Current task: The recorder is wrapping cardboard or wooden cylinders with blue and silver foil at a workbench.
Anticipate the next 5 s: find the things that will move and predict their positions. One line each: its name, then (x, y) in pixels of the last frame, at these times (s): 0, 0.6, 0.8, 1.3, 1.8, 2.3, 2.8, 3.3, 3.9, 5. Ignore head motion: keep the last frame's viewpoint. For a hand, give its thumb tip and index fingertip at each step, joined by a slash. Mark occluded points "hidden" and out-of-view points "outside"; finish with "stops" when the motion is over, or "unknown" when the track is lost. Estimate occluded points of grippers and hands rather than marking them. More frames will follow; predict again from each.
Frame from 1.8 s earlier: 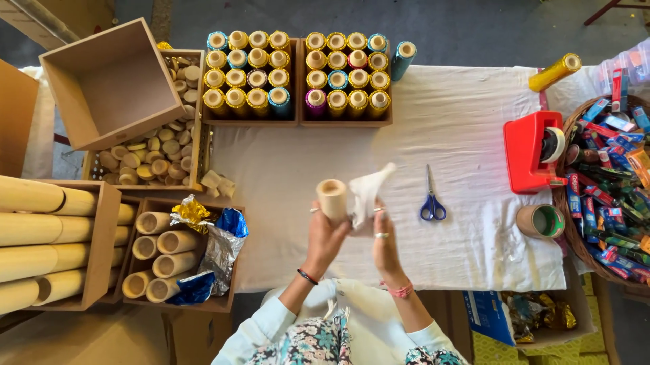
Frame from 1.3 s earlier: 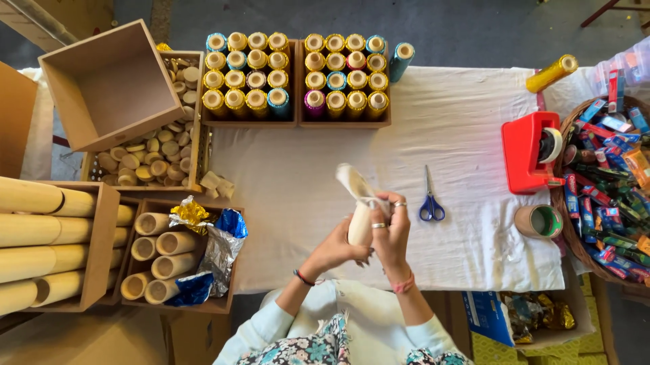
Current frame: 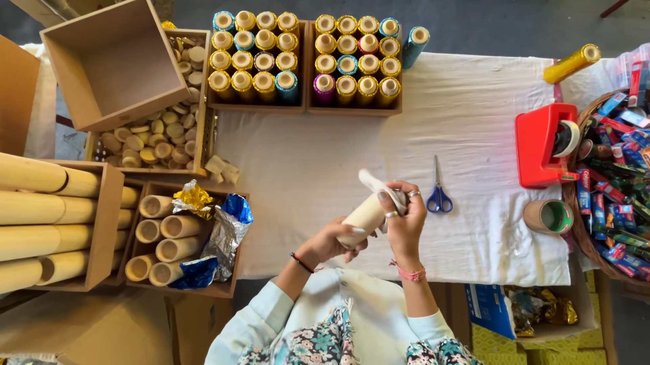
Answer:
short plain cardboard tube: (364, 219) (354, 208) (360, 211) (367, 215) (357, 227) (369, 229) (355, 210) (336, 204) (348, 218) (348, 220)
white wiping cloth: (382, 191) (350, 174) (370, 179) (379, 183) (377, 200) (382, 202) (381, 185) (349, 211) (365, 202) (369, 208)
left hand: (360, 233)/(369, 233) (369, 225)/(353, 198) (361, 232)/(352, 206) (372, 237)/(361, 212) (350, 233)/(368, 243) (374, 253)/(374, 241) (347, 207)/(364, 210) (329, 200)/(342, 202) (338, 206)/(356, 205) (335, 203)/(349, 202)
right hand: (383, 193)/(388, 188) (363, 199)/(356, 177) (375, 188)/(373, 170) (391, 181)/(386, 184) (384, 206)/(374, 206) (376, 200)/(375, 203) (380, 207)/(379, 190) (346, 213)/(350, 192) (361, 211)/(371, 182) (366, 215)/(379, 185)

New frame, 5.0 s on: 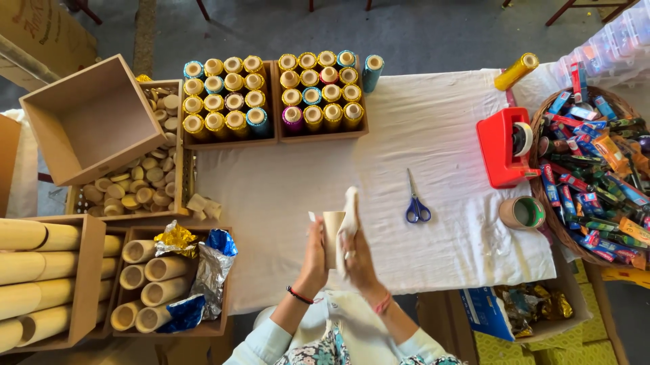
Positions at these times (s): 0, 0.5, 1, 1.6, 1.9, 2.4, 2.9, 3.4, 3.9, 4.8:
short plain cardboard tube: (333, 239) (337, 237) (322, 231) (337, 224) (330, 222) (334, 243) (360, 202) (360, 196) stops
white wiping cloth: (347, 225) (350, 220) (334, 216) (349, 260) (352, 255) (354, 248) (366, 205) (399, 251) (372, 258) (369, 265)
left hand: (317, 224)/(333, 221) (323, 222)/(337, 220) (314, 220)/(324, 217) (340, 232)/(319, 215) (345, 233)/(317, 216) (333, 236)/(339, 221) (226, 193)/(215, 184) (151, 187)/(147, 184) (182, 145)/(180, 133) (175, 142)/(172, 145)
right hand: (345, 232)/(354, 202) (354, 238)/(360, 204) (331, 250)/(332, 216) (351, 237)/(340, 236) (360, 240)/(351, 239) (347, 232)/(351, 226) (357, 209)/(366, 207) (420, 227)/(412, 231) (389, 231)/(378, 234) (383, 239)/(373, 241)

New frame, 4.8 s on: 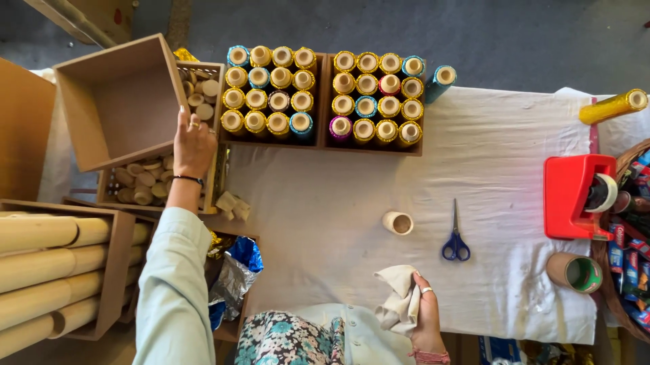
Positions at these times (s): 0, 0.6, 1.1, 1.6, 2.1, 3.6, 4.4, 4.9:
white wiping cloth: (398, 298) (392, 267) (394, 261) (383, 290) (385, 291) (358, 251) (373, 276) (369, 289)
small round wooden cap: hidden (358, 227) (385, 257) (379, 269) (375, 276) hidden (375, 273) (371, 271)
left hand: (207, 136)/(204, 138) (357, 230)/(347, 226) (381, 259)/(379, 244) (376, 275)/(379, 260) (375, 285)/(373, 265) (356, 266)/(362, 257) (364, 280)/(372, 262) (361, 269)/(373, 262)
right hand: (416, 273)/(405, 273) (403, 271)/(405, 251) (390, 270)/(400, 255) (389, 288)/(400, 271) (398, 278)/(400, 264) (371, 283)/(371, 257) (376, 272)/(372, 268) (376, 295)/(376, 283)

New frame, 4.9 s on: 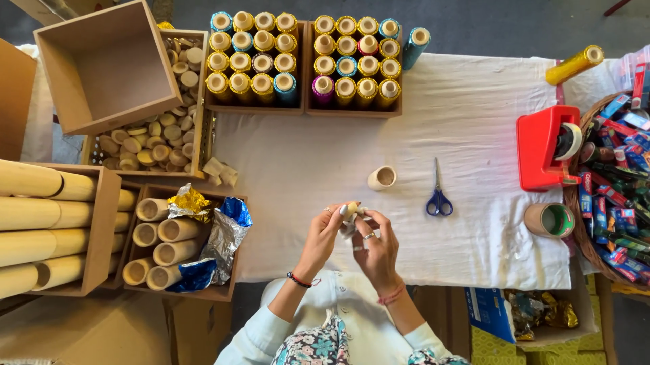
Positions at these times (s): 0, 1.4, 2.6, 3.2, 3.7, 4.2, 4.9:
white wiping cloth: (350, 223) (358, 218) (383, 227) (434, 230) (446, 233) (448, 213) (448, 213)
small round wooden cap: (352, 208) (350, 209) (343, 215) (321, 206) (300, 197) stops
blue and silver foil sheet: (222, 243) (222, 243) (222, 243) (222, 243) (211, 254) (287, 216) (344, 229)
left hand: (344, 211)/(356, 206) (347, 217)/(350, 198) (340, 206)/(339, 204) (354, 266)/(364, 257) (272, 235)/(263, 207) (321, 255)/(325, 245) (339, 249)/(341, 221)
right hand: (358, 229)/(357, 216) (360, 223)/(359, 214) (393, 225)/(399, 219) (443, 235)/(458, 232) (461, 234)/(491, 232) (337, 224)/(332, 212) (385, 216)/(387, 219)

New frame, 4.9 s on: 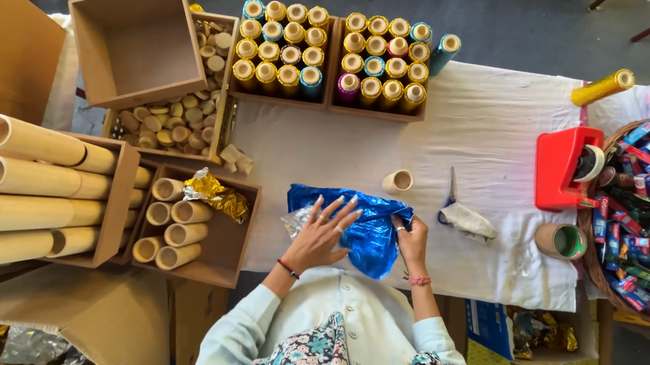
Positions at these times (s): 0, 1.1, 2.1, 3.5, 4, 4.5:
blue and silver foil sheet: (353, 225) (340, 215) (369, 257) (367, 263) (353, 259) (358, 246)
left hand: (347, 245)/(352, 217) (346, 249)/(336, 214) (352, 250)/(367, 241) (382, 258)/(395, 249) (370, 247)/(374, 239) (346, 204)/(343, 198)
right hand: (393, 216)/(395, 220) (386, 234)/(386, 232) (417, 242)/(445, 211) (403, 236)/(399, 239) (490, 229)/(492, 231) (509, 256)/(507, 262)

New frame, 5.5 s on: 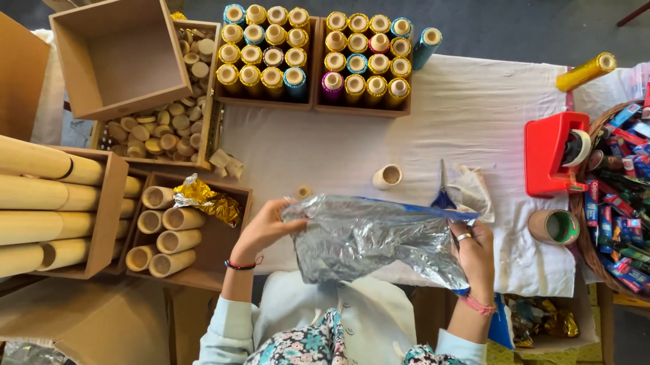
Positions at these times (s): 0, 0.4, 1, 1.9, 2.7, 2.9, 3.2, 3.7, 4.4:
blue and silver foil sheet: (376, 241) (362, 240) (364, 258) (369, 270) (357, 277) (363, 274) (353, 247) (361, 247) (367, 231)
left hand: (308, 227)/(310, 221) (291, 193)/(297, 196) (361, 227)/(362, 204) (359, 211)/(359, 203) (360, 229)/(371, 221) (368, 235)/(365, 240) (363, 211)/(374, 198) (390, 219)/(387, 206) (345, 217)/(352, 215)
right hand: (452, 219)/(445, 219) (440, 226)/(431, 233) (366, 234)/(374, 204) (375, 217)/(391, 192) (394, 218)/(392, 222) (408, 208)/(402, 213) (421, 205)/(417, 207) (407, 214)/(399, 213) (433, 184)/(433, 183)

